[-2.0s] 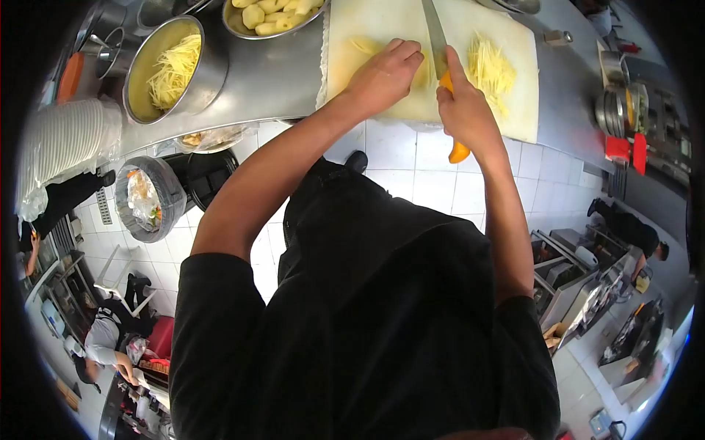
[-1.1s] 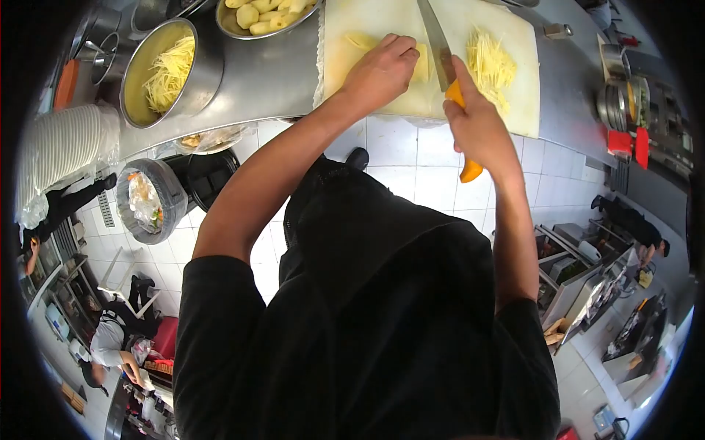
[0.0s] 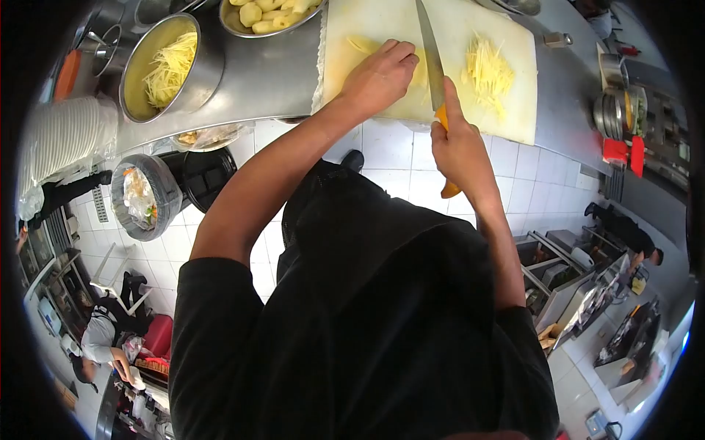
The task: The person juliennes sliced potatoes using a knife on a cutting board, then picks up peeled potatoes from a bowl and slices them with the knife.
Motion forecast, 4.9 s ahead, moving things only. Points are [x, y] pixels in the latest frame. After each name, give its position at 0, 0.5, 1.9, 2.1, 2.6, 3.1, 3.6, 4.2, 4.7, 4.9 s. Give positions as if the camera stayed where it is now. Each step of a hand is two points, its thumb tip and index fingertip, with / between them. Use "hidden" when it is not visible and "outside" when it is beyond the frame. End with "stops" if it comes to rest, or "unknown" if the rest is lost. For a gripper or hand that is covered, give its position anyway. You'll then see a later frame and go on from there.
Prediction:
knife with orange handle: [438, 99] [441, 78] [441, 92] [434, 105] [439, 101] [435, 62] [427, 60] [425, 80] [430, 100] [427, 60]
right hand: [441, 126]/[452, 82] [441, 103]/[450, 60] [443, 120]/[453, 73] [435, 133]/[447, 85] [442, 129]/[452, 80] [436, 89]/[444, 47] [430, 84]/[438, 42] [425, 109]/[437, 64] [431, 129]/[441, 81] [426, 84]/[436, 44]

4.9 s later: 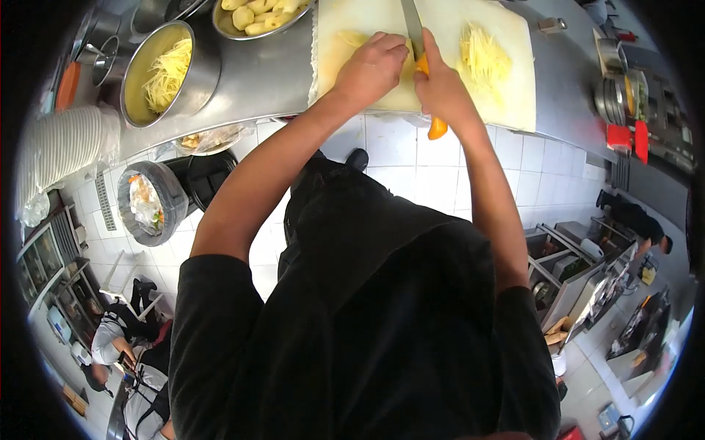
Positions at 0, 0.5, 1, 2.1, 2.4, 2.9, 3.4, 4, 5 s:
knife with orange handle: [420, 51] [419, 75] [422, 86] [425, 97] [417, 55] [416, 51] [418, 59] [425, 75] [424, 79]
right hand: [421, 75]/[428, 34] [419, 103]/[428, 57] [425, 118]/[430, 68] [427, 128]/[437, 73] [422, 88]/[427, 46] [421, 84]/[426, 41] [422, 89]/[428, 44] [431, 107]/[435, 58] [427, 112]/[431, 64]

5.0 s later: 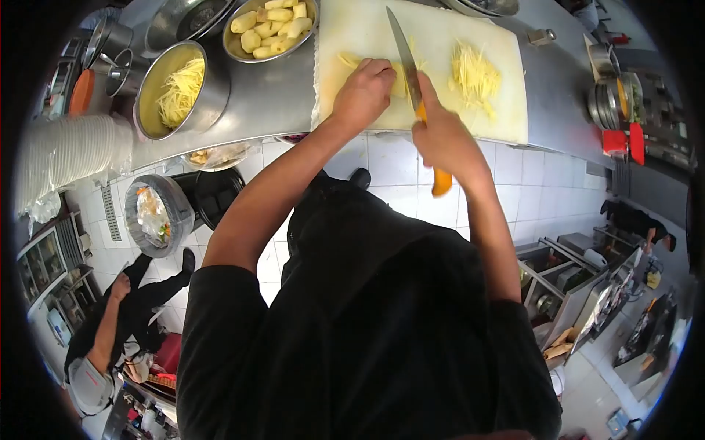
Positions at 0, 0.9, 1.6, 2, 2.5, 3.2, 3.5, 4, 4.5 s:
knife with orange handle: [418, 99] [404, 74] [414, 100] [406, 78] [402, 75] [405, 76] [411, 114] [409, 99] [403, 102]
right hand: [421, 130]/[424, 84] [412, 105]/[417, 61] [418, 131]/[424, 83] [411, 108]/[417, 65] [405, 102]/[413, 60] [409, 106]/[416, 66] [412, 145]/[422, 95] [416, 131]/[421, 86] [403, 131]/[414, 85]

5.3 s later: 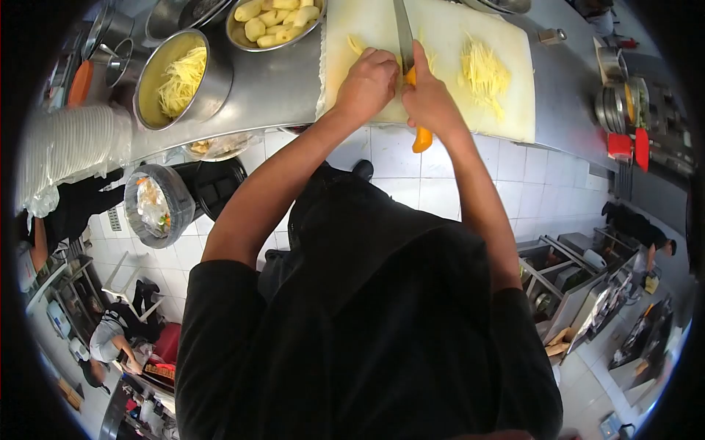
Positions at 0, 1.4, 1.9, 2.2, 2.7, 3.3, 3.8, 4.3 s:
knife with orange handle: [409, 64] [406, 81] [407, 86] [404, 79] [405, 77] [409, 77] [404, 62] [406, 76]
right hand: [408, 94]/[420, 56] [406, 111]/[418, 69] [407, 119]/[419, 75] [402, 108]/[416, 66] [406, 107]/[417, 65] [413, 107]/[421, 62] [405, 91]/[419, 51] [408, 108]/[418, 64]

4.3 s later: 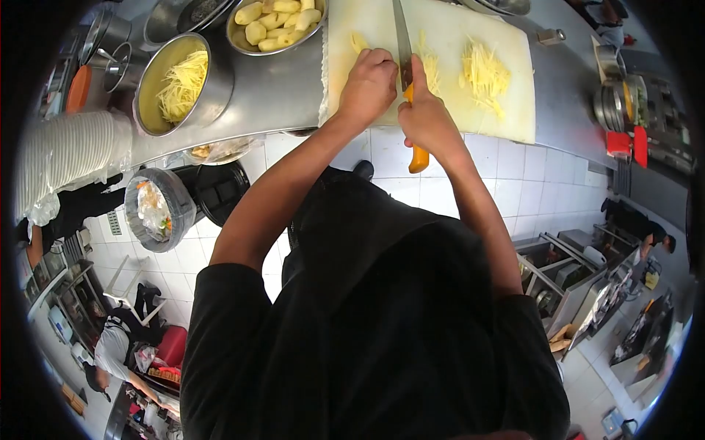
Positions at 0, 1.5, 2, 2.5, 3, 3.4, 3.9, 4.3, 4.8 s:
knife with orange handle: [408, 79] [407, 107] [471, 104] [475, 104] [486, 115] [477, 115] [490, 115] stops
small bunch of julienned potato strips: [430, 69] [442, 82] [491, 78] hidden hidden hidden hidden hidden hidden
left hand: [391, 73]/[395, 71] [369, 73]/[363, 65] [361, 91]/[357, 85] [471, 97]/[466, 87] [452, 59]/[471, 56] [436, 62]/[441, 59] [423, 74]/[429, 66] [484, 85]/[478, 83] [475, 76]/[469, 64]
right hand: [410, 111]/[419, 66] [412, 148]/[417, 118] [471, 135]/[476, 109] [480, 143]/[491, 134] [490, 156]/[500, 147] [483, 154]/[495, 144] [490, 152]/[503, 142] [486, 150]/[497, 141] [482, 154]/[494, 144]

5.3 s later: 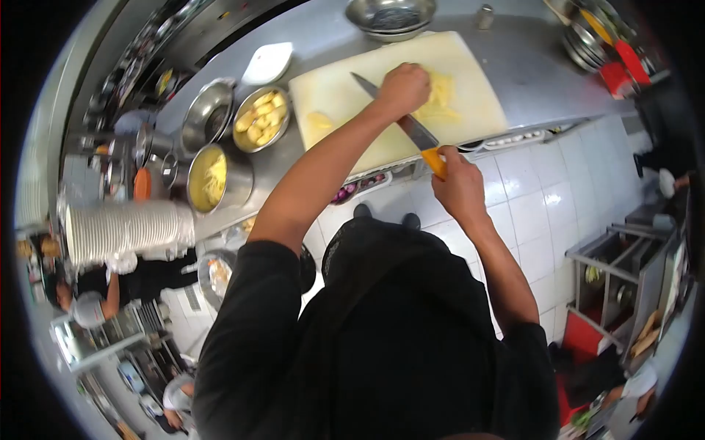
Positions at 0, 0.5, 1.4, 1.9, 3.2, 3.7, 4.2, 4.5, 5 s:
knife with orange handle: [418, 135] [400, 159] [408, 188] [429, 185] [377, 173] [385, 184] [384, 184] [387, 191] [381, 185]
small stack of potato slices: [319, 120] [319, 120] [313, 117] [314, 121] [337, 136] stops
left hand: [429, 89]/[424, 87] [309, 127]/[303, 128] [322, 120]/[312, 113] [352, 128]/[349, 120] [334, 124]/[332, 127] stops
right hand: [439, 172]/[442, 151] [418, 191]/[416, 163] [432, 223]/[426, 197] [445, 221]/[441, 195] [398, 207]/[395, 180] [393, 205]/[401, 197] [392, 209]/[401, 201] [394, 216]/[405, 212] [386, 212]/[394, 199]

